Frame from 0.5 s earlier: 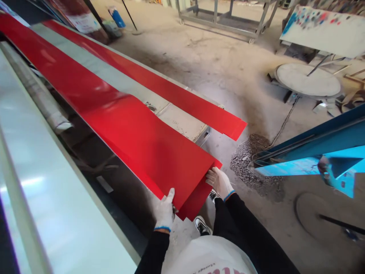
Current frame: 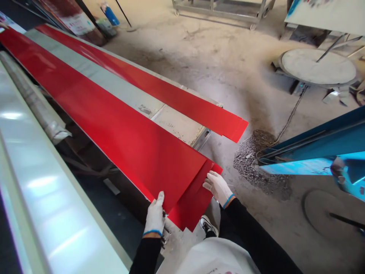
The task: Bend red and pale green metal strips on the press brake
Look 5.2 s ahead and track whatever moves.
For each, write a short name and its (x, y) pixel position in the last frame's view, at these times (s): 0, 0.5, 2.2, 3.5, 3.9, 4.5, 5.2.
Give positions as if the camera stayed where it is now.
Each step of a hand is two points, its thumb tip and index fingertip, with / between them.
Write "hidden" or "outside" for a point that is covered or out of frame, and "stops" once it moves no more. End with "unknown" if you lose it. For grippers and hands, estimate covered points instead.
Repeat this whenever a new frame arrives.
long metal strip, red on one side and pale green on the other: (111, 126) (125, 131) (74, 136) outside hidden hidden hidden
right hand: (206, 173)/(209, 172) (202, 171)/(205, 169) (170, 145)/(174, 144) outside outside outside unknown

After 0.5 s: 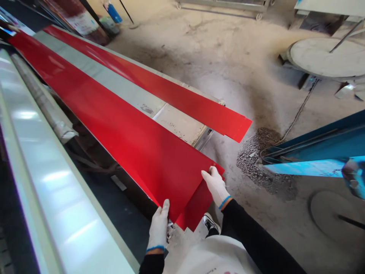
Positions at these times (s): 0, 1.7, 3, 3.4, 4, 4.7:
long metal strip, red on one side and pale green on the other: (123, 133) (73, 138) outside hidden outside hidden
left hand: (168, 200)/(171, 207) (138, 176)/(138, 176) unknown
right hand: (203, 172)/(206, 170) (170, 145)/(175, 144) outside outside outside unknown

